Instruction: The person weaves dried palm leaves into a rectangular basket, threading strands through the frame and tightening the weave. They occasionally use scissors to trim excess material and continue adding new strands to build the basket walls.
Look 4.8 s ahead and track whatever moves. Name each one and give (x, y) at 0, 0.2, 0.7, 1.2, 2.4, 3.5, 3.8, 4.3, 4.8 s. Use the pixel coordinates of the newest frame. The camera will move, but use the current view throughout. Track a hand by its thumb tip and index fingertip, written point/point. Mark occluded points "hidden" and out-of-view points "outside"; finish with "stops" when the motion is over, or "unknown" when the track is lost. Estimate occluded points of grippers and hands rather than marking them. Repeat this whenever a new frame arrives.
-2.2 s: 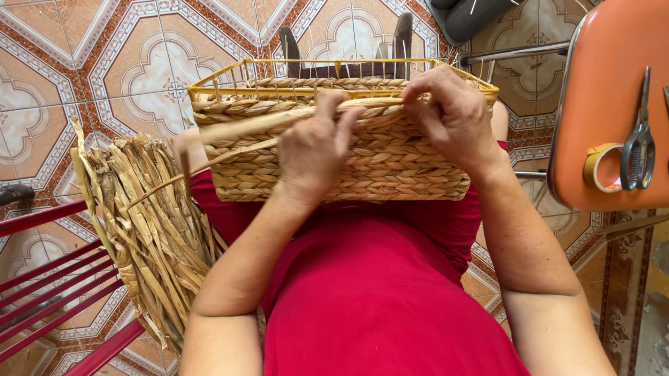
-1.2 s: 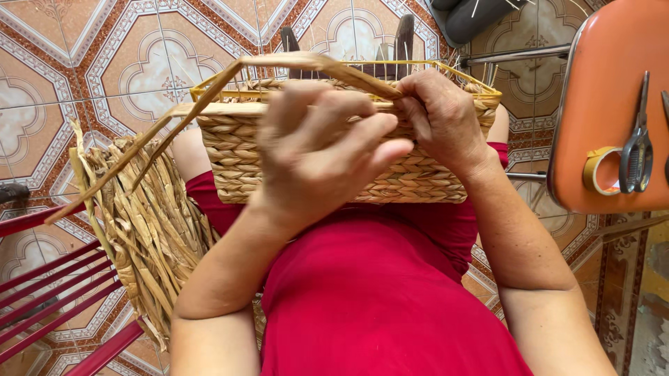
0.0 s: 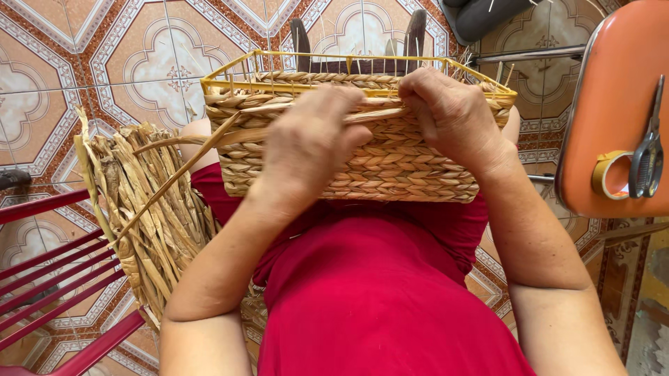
dried palm leaf strand: (235, 119) (238, 115) (257, 34) (194, 107) (212, 110) (234, 113) (262, 172) (266, 157) (351, 137)
dried palm leaf strand: (235, 136) (254, 132) (225, 135) (253, 139) (230, 109) (262, 184) (269, 201) stops
left hand: (357, 124)/(349, 95) (367, 119)/(370, 103) (383, 103)/(369, 100) (395, 109)/(395, 106) (353, 101)/(351, 86) (376, 103)/(373, 88) (379, 106)/(376, 93) (384, 106)/(379, 94) (385, 106)/(380, 93)
right hand: (407, 96)/(406, 87) (421, 85)/(422, 75) (400, 93)/(404, 84) (402, 88)/(401, 83) (380, 99)/(380, 88) (393, 106)/(391, 96) (376, 67)/(365, 64) (375, 93)/(356, 95) (388, 91)/(365, 88)

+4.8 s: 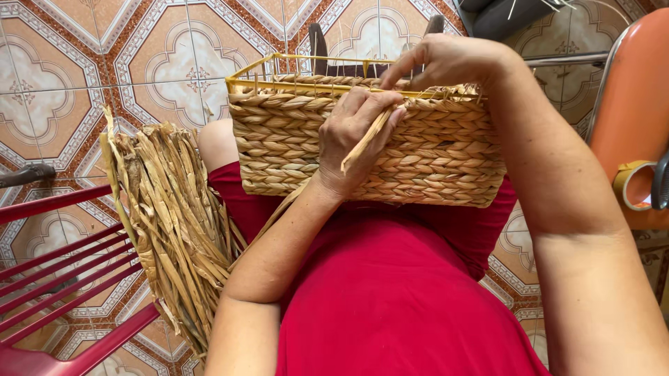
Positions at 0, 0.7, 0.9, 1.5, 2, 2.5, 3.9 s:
dried palm leaf strand: (366, 141) (384, 127) stops
dried palm leaf strand: (282, 207) (268, 224) (269, 222) (268, 222) (268, 223) (267, 221) (196, 151)
left hand: (401, 110)/(396, 98) (365, 114)/(365, 106) (366, 113)/(362, 103) (371, 114)/(362, 103) (373, 115)/(365, 102) (374, 114)/(366, 101) (260, 160)/(228, 105)
right hand: (403, 95)/(380, 92) (401, 71)/(393, 62) (405, 75)/(397, 66) (405, 72)/(397, 63) (402, 73)/(392, 69) (404, 92)/(380, 92) (436, 43)/(434, 25)

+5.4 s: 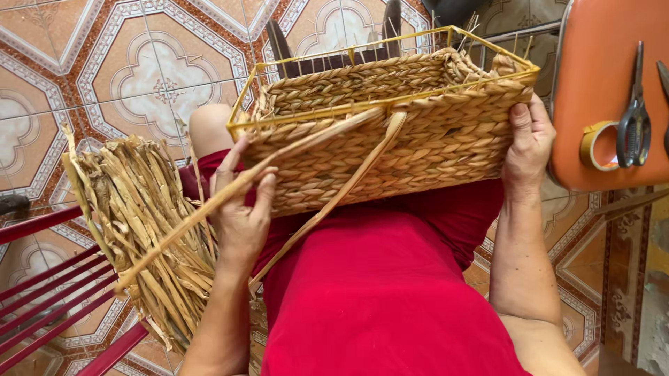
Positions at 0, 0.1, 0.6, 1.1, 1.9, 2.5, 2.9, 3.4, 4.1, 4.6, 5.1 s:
woven rectangular basket with yellow wire frame: (380, 125) (382, 122) (383, 127) (385, 123) (384, 121) (386, 118) (388, 117) (386, 117) (397, 111) (389, 103) (381, 102)
dried palm leaf strand: (332, 203) (332, 203) (255, 152) (234, 117) (310, 119) (252, 80) (247, 150) (225, 149) (191, 105) (302, 229) (147, 174)
dried palm leaf strand: (246, 180) (246, 180) (366, 119) (231, 160) (197, 198) (301, 126) (209, 187) (208, 210) (141, 137) (142, 160) (250, 135)
left hand: (271, 177)/(260, 160) (282, 190)/(277, 184) (348, 130)/(347, 116) (370, 105)/(363, 103) (313, 135)/(303, 107) (233, 77)/(286, 96) (363, 98)/(359, 87) (295, 127)/(298, 120) (320, 125)/(299, 113) (337, 109)/(332, 92) (247, 120)/(239, 118)
right hand: (520, 102)/(509, 85) (518, 96)/(509, 79) (410, 124)/(408, 96) (382, 94)/(385, 89) (374, 91)/(376, 87) (364, 89)/(365, 83) (377, 86)/(376, 80) (358, 102)/(359, 95) (347, 91)/(350, 80) (349, 79)/(342, 69) (319, 82)/(320, 76)

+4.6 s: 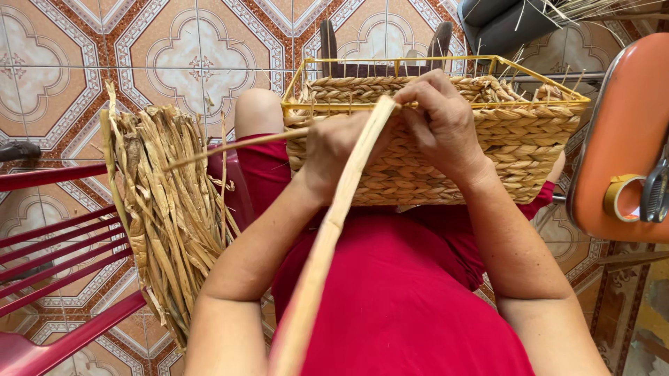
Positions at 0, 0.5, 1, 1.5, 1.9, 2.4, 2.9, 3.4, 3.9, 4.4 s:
woven rectangular basket with yellow wire frame: (431, 132) (425, 130) (440, 138) (442, 135) (444, 136) (444, 136) (449, 133) (448, 134) (454, 125) (455, 131)
dried palm leaf strand: (334, 219) (223, 151) (248, 167) (397, 63) (284, 144) (288, 137) (214, 111) (213, 199) (236, 141) (264, 68)
dried palm leaf strand: (251, 142) (335, 139) (241, 166) (264, 199) (315, 170) (384, 130) (237, 80) (263, 139) (246, 193) (184, 143)
left hand: (388, 128)/(387, 115) (316, 124)/(308, 121) (366, 143)/(360, 130) (392, 113)/(391, 104) (375, 127)/(366, 120) (360, 150)/(377, 113) (375, 119)/(365, 116) (377, 129)/(376, 119) (344, 137)/(336, 102) (353, 121)/(334, 118)
right hand: (401, 107)/(399, 99) (380, 106)/(384, 102) (385, 128)/(386, 117) (403, 108)/(404, 101) (388, 117)/(383, 112) (399, 103)/(402, 98) (384, 107)/(385, 102) (378, 110)/(376, 105) (372, 97)/(377, 92) (364, 104)/(368, 96)

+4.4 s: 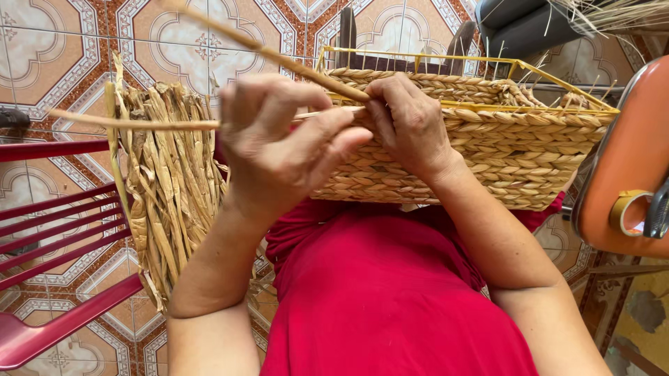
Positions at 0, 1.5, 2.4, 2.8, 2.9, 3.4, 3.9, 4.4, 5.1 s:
woven rectangular basket with yellow wire frame: (458, 134) (449, 132) (434, 134) (432, 131) (429, 131) (426, 133) (425, 133) (420, 141) (424, 132)
dried palm leaf strand: (267, 52) (246, 123) (318, 47) (208, 106) (200, 118) (178, 124) (252, 66) (284, 119) (301, 127)
dried palm leaf strand: (178, 125) (214, 202) (224, 154) (310, 128) (304, 132) (285, 178) (269, 215) (318, 137) (313, 101)
left hand: (356, 116)/(337, 111) (320, 137)/(307, 97) (332, 100)/(331, 93) (300, 118)/(287, 101) (290, 113)/(282, 108) (297, 112)/(296, 99) (316, 138)/(307, 127) (319, 120)/(311, 111) (315, 113)/(305, 101)
right hand: (367, 98)/(373, 91) (360, 95)/(356, 85) (345, 94)/(349, 87) (325, 106)/(324, 104) (326, 99)/(327, 96) (317, 106)/(315, 94) (316, 101)/(318, 99) (323, 97)/(327, 94) (332, 93)/(322, 95)

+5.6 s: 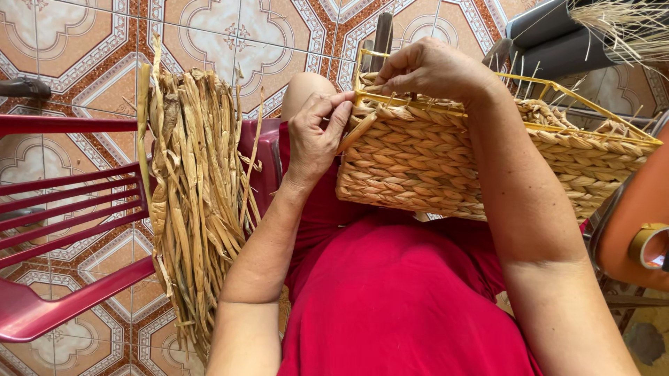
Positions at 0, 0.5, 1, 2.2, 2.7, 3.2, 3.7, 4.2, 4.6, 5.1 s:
woven rectangular basket with yellow wire frame: (489, 144) (490, 143) (490, 145) (498, 154) (497, 158) (527, 181) (470, 224) (508, 251) (508, 245) (513, 253)
dried palm leaf strand: (358, 131) (358, 131) (358, 131) (362, 134) (366, 98) (394, 133) (566, 324) (530, 367) (567, 235) (525, 328)
dried palm leaf strand: (361, 92) (357, 94) (301, 101) (308, 95) (375, 70) (374, 120) (443, 251) (559, 308) (556, 339) (545, 355)
left hand: (347, 104)/(350, 92) (351, 101)/(353, 94) (231, 96)/(235, 99) (341, 147)/(316, 127) (343, 105)/(342, 102) (327, 60)/(337, 63) (355, 164)/(352, 110) (420, 254)/(393, 217) (578, 302)/(612, 289) (595, 320)/(614, 307)
right hand: (383, 87)/(376, 83) (373, 94)/(361, 91) (376, 77)/(371, 77) (367, 97)/(358, 71) (360, 97)/(359, 80) (397, 92)/(398, 94) (647, 261)/(655, 253) (598, 288)/(617, 287) (600, 263)/(618, 269) (603, 271)/(612, 272)

